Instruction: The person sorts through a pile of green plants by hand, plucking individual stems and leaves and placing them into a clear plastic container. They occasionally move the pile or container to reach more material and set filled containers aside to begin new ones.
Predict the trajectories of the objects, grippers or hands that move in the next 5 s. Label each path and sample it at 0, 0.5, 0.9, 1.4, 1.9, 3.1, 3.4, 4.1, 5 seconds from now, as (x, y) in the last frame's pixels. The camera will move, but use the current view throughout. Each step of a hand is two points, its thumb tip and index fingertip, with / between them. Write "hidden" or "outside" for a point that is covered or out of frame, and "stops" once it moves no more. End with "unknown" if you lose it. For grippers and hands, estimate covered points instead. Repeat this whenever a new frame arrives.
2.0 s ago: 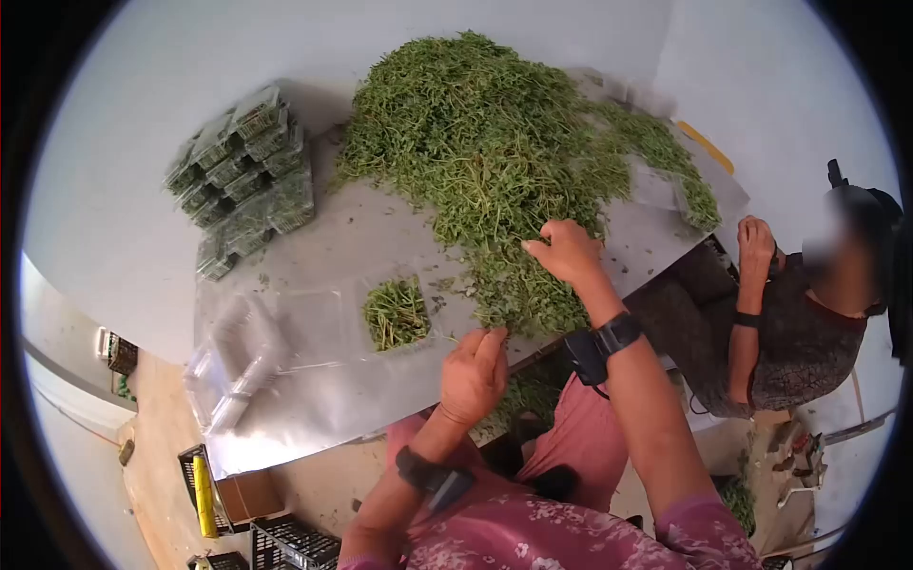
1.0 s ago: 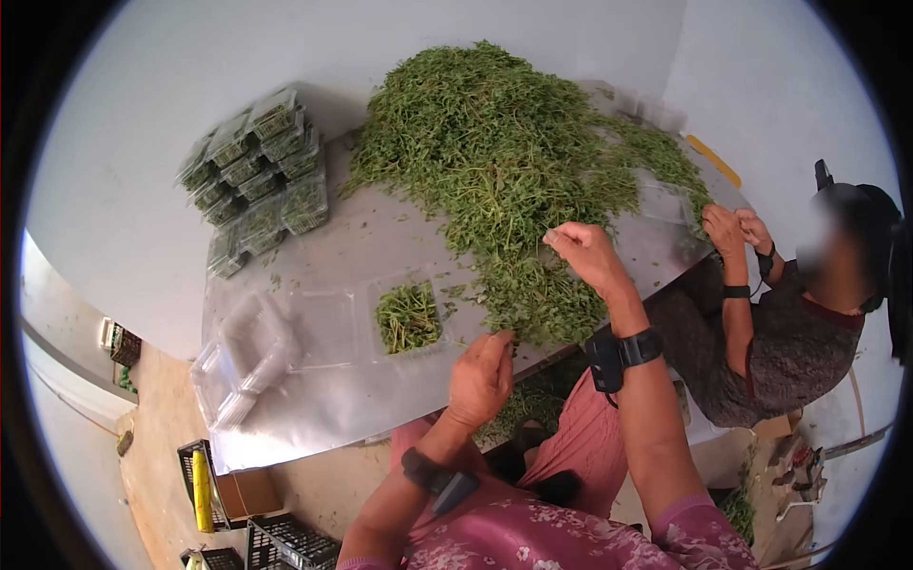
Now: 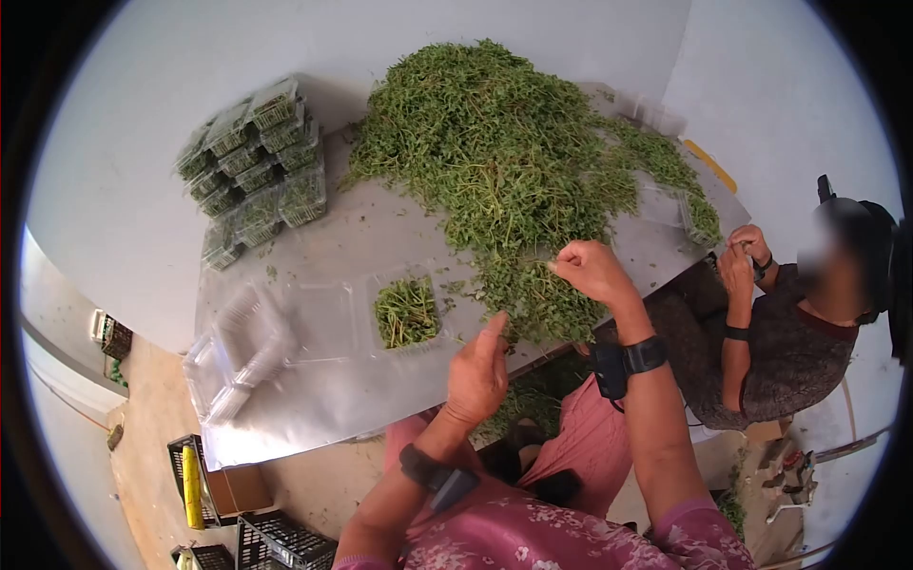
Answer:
left hand: (497, 347)/(501, 314) (496, 347)/(506, 322) (497, 347)/(503, 320) (496, 345)/(501, 322) (496, 341)/(482, 307) (393, 292)/(392, 288) (380, 289)/(373, 284) (439, 326)/(429, 311) (500, 366)/(512, 345)
right hand: (551, 264)/(562, 266) (535, 265)/(543, 258) (532, 280)/(543, 273) (534, 276)/(542, 269) (547, 301)/(548, 293) (517, 261)/(523, 244) (447, 267)/(447, 259) (530, 240)/(529, 238) (562, 282)/(569, 279)

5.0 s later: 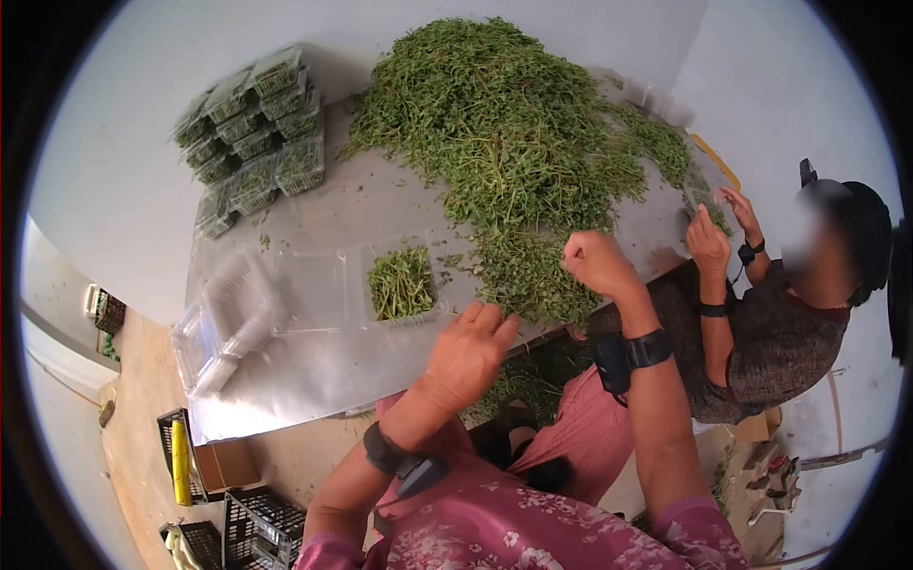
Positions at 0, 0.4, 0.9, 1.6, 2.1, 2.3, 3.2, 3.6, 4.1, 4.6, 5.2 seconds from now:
small clump of leafy greens: (531, 276) (531, 276) (531, 276) (531, 276) (531, 276) (531, 276) (531, 276) (531, 276) (531, 276) (531, 276) (563, 282)
left hand: (496, 344)/(510, 323) (515, 336)/(523, 325) (504, 322)/(509, 312) (480, 326)/(483, 313) (484, 326)/(484, 307) (470, 332)/(469, 323) (463, 336)/(461, 333) (430, 289)/(428, 291) (392, 284)/(386, 270) (499, 348)/(494, 323) (534, 321)/(523, 274)
right hand: (563, 262)/(570, 259) (578, 235)/(580, 229) (566, 266)/(565, 257) (550, 281)/(541, 275) (544, 264)/(544, 256) (512, 288)/(512, 282) (528, 259)/(531, 260) (523, 257)/(526, 262) (456, 251)/(462, 249) (513, 287)/(517, 286) (599, 246)/(602, 248)

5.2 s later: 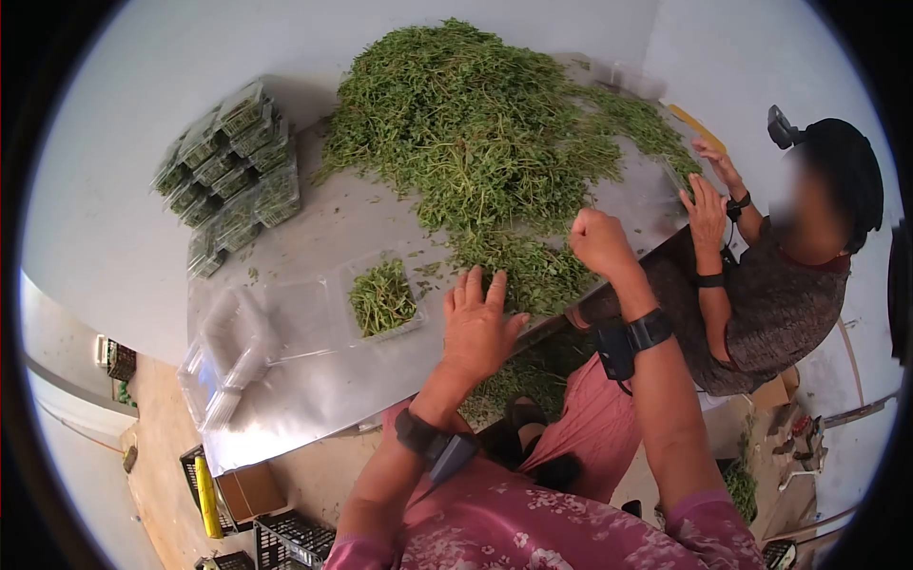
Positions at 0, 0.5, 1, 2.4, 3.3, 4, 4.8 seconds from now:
small clump of leafy greens: (534, 276) (540, 261) (526, 284) (526, 284) (526, 284) (526, 284) (543, 302)
left hand: (517, 319)/(498, 273) (554, 300)/(556, 269) (516, 271)/(506, 253) (485, 303)/(478, 284) (484, 312)/(482, 298) (353, 343)/(348, 324) (406, 340)/(389, 308)
right hand: (575, 233)/(579, 235) (568, 236)/(555, 227) (556, 242)/(567, 245) (537, 244)/(531, 232) (525, 230)/(519, 225) (417, 246)/(411, 227) (541, 285)/(533, 269)

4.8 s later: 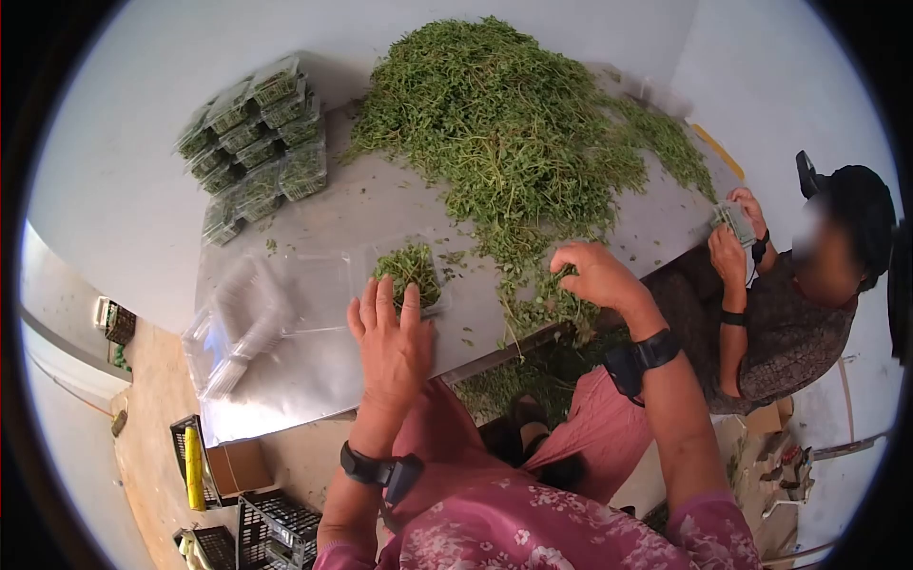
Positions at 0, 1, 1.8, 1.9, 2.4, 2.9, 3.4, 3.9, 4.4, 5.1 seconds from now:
small clump of leafy greens: (564, 301) (562, 301) (550, 305) (562, 320) hidden hidden hidden hidden hidden hidden
small leafy sprig: hidden hidden hidden hidden hidden hidden (492, 305) (502, 306) (517, 323) hidden
left hand: (428, 324)/(416, 289) (501, 351)/(514, 331) (497, 344)/(506, 328) (498, 344)/(507, 328) (498, 340)/(506, 328) (499, 336)/(506, 325) (484, 321)/(483, 294) (497, 323)/(495, 320) (506, 333)/(509, 328) (410, 295)/(390, 266)
right hand: (563, 284)/(556, 268) (567, 289)/(566, 275) (536, 289)/(530, 280) (557, 299)/(550, 292) (577, 286)/(578, 273) (544, 277)/(547, 272) (517, 295)/(506, 293) (510, 295)/(502, 292) (517, 265)/(512, 262) (524, 255)/(523, 251)

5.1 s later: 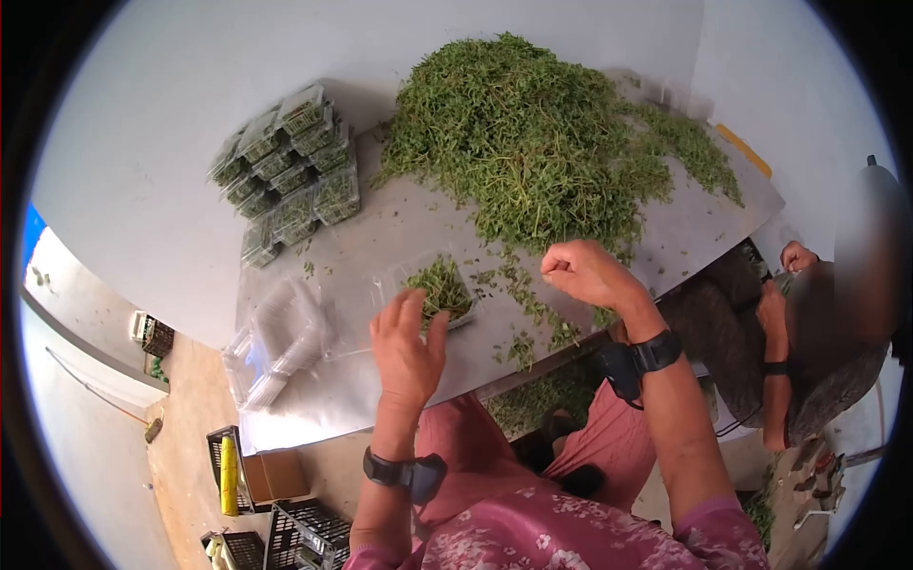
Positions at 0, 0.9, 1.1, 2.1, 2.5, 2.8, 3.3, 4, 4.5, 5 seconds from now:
left hand: (439, 316)/(419, 290) (464, 335)/(444, 308) (463, 334)/(443, 309) (452, 335)/(434, 312) (455, 338)/(435, 316) unknown
right hand: (549, 275)/(548, 270) (552, 324)/(557, 300) (485, 349)/(483, 318) (649, 327)/(659, 323) (651, 298)/(655, 285) (568, 233)/(565, 193) (555, 219)/(540, 185) (607, 202)/(592, 184) (589, 243)/(579, 224) (556, 221)/(554, 217)

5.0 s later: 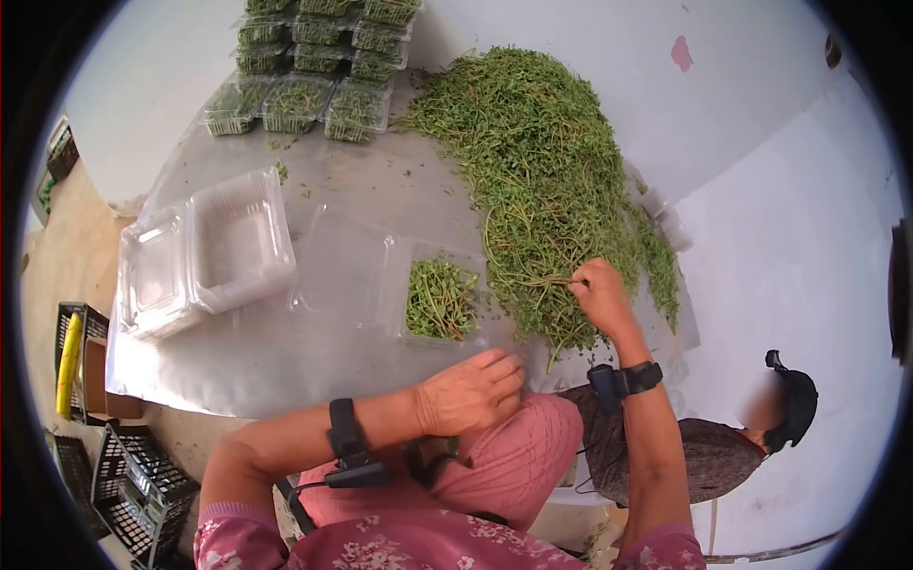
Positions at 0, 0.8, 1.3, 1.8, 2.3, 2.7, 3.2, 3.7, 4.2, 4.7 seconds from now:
thin green sprig: (559, 282) (517, 282) (485, 258) (464, 261) hidden hidden hidden hidden hidden hidden
long green stem: hidden hidden hidden hidden hidden (488, 231) (513, 223) (481, 260) (476, 253) (472, 256)
left hand: (497, 411)/(509, 391) (500, 300)/(492, 291) (472, 273)/(465, 286) (458, 266)/(453, 283) (450, 274)/(450, 260) (447, 311)/(439, 303) (450, 293)/(456, 275) (438, 266)/(440, 259) (448, 266)/(446, 266) (448, 262)/(442, 266)
right hand: (575, 284)/(575, 280) (542, 279)/(540, 269) (505, 257)/(504, 261) (509, 243)/(500, 249) (532, 249)/(527, 254) (488, 251)/(500, 255) (521, 245)/(522, 241) (511, 266)/(505, 261) (510, 249)/(501, 241) (497, 259)/(492, 260)

